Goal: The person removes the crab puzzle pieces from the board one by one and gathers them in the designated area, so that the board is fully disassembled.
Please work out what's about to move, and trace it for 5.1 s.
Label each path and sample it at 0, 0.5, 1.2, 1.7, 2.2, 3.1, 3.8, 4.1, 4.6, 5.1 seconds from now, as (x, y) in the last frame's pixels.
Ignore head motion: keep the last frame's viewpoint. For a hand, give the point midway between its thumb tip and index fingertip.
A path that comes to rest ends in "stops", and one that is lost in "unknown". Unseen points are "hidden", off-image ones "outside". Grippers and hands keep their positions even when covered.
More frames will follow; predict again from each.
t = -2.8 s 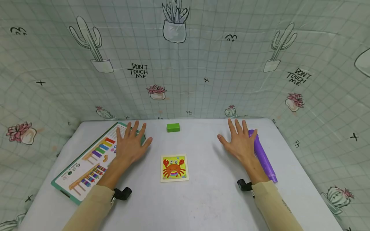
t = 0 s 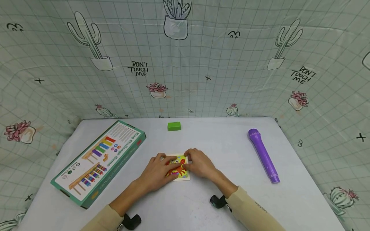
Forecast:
yellow puzzle piece with red claw and blue spot: (183, 160) (183, 160) (183, 160) (183, 160) (183, 160) (184, 159) (184, 159) (184, 158) (184, 160) (204, 151)
right hand: (185, 160) (186, 161) (186, 160) (186, 158) (186, 157) (186, 158) (186, 158) (185, 158) (186, 156) (208, 148)

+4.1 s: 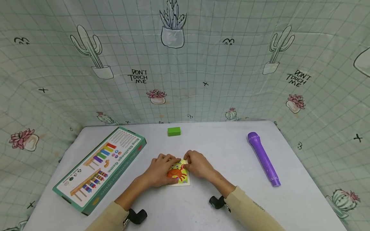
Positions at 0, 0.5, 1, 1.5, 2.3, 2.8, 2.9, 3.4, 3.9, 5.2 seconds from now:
yellow puzzle piece with red claw and blue spot: (184, 163) (184, 164) (204, 156) (222, 154) stops
right hand: (185, 163) (186, 161) (207, 152) (224, 150) (225, 151) (225, 150) (225, 150) (209, 153) (188, 163) (183, 164)

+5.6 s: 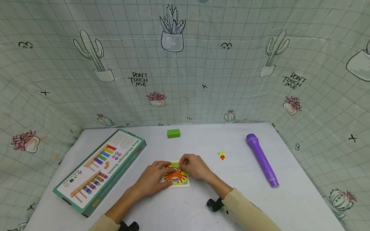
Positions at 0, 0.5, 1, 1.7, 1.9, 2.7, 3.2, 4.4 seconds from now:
yellow puzzle piece with crab eyes: (176, 166) (181, 159) (205, 152) (212, 156) (212, 156) (212, 156) (212, 156) hidden
right hand: (181, 165) (188, 157) (210, 151) (217, 154) (217, 154) (217, 155) (218, 155) (197, 162)

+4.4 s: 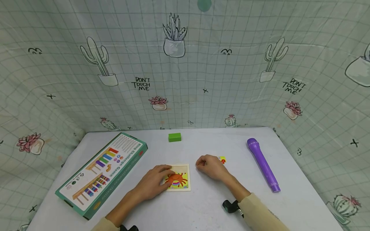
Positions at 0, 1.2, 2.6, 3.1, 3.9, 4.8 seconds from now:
yellow puzzle piece with large red claw: hidden (169, 168) (169, 170) (169, 170) (194, 161) (204, 161)
right hand: (198, 166) (176, 170) (175, 167) (175, 166) (198, 157) (206, 157)

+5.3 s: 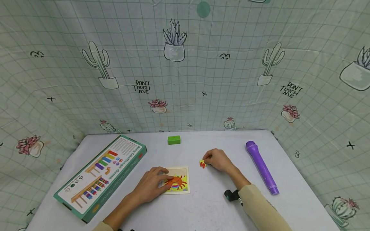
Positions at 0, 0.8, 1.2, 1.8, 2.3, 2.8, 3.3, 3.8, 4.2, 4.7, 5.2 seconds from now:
yellow puzzle piece with orange crab legs: (183, 180) (183, 180) (183, 180) (183, 180) (183, 180) (183, 180) (184, 179) (183, 180) (187, 175) (218, 174) (224, 173)
right hand: (205, 160) (205, 160) (204, 159) (189, 173) (186, 180) (186, 180) (186, 178) (186, 177) (192, 172) (220, 169) (226, 168)

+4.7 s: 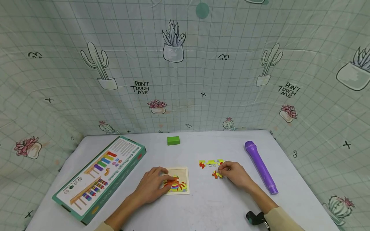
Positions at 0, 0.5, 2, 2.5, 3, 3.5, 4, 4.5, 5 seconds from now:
orange crab body puzzle piece: (175, 182) (175, 182) (175, 182) (175, 182) (175, 182) (175, 182) (174, 179) (175, 176) (200, 172)
right hand: (219, 169) (225, 168) (206, 168) (183, 175) (177, 177) (177, 175) (177, 174) (179, 171) (202, 167)

